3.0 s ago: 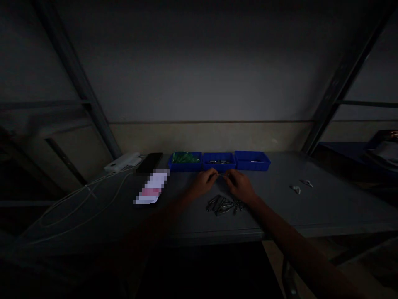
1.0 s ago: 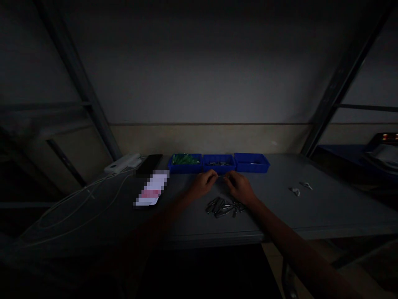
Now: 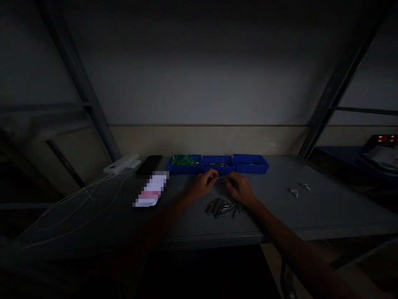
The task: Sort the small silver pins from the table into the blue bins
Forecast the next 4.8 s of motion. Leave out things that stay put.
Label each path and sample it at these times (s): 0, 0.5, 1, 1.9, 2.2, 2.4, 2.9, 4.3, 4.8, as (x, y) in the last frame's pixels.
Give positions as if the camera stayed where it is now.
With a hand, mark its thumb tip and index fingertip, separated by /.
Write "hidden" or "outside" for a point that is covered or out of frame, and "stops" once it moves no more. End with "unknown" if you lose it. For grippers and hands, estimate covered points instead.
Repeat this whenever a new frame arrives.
left hand: (217, 178)/(218, 176) (217, 177)/(218, 180) (217, 178)/(218, 181) (217, 177)/(218, 179) (216, 177)/(216, 181) (217, 177)/(218, 179) (217, 177)/(217, 179) (217, 178)/(217, 178) (217, 178)/(215, 184)

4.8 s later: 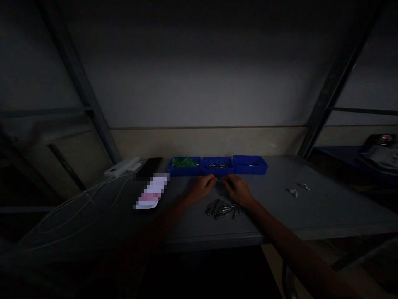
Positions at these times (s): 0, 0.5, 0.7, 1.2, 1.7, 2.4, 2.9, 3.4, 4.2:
thin silver pin: (220, 180) (237, 169) (251, 164) hidden hidden hidden hidden hidden hidden
pile of small silver pins: (225, 208) (225, 208) (225, 208) (225, 208) (225, 208) (225, 208) (211, 204) (217, 202) (217, 199)
left hand: (216, 179)/(215, 186) (218, 184)/(217, 189) (219, 186)/(220, 184) (218, 185)/(218, 186) (214, 178)/(215, 179) (209, 173)/(210, 173) (210, 175)/(211, 174) (212, 177)/(214, 179) (205, 211)/(208, 200)
right hand: (223, 182)/(223, 183) (238, 170)/(237, 173) (252, 162)/(252, 165) (250, 164)/(253, 164) (228, 171)/(224, 183) (231, 185)/(229, 183) (205, 218)/(206, 188) (229, 182)/(230, 174) (226, 190)/(223, 190)

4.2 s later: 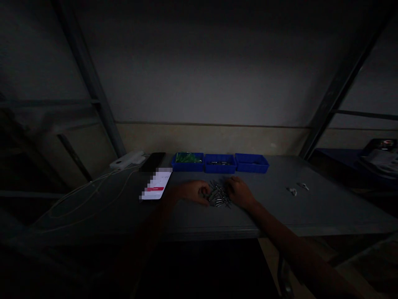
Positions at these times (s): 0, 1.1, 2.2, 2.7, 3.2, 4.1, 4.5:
left hand: (207, 204)/(210, 195) (215, 178)/(216, 172) (215, 175)/(218, 176) (217, 178)/(220, 176) (216, 176)/(217, 177) stops
right hand: (228, 186)/(224, 186) (220, 184)/(218, 180) (219, 180)/(219, 176) (220, 177)/(219, 180) (219, 179)/(219, 176) stops

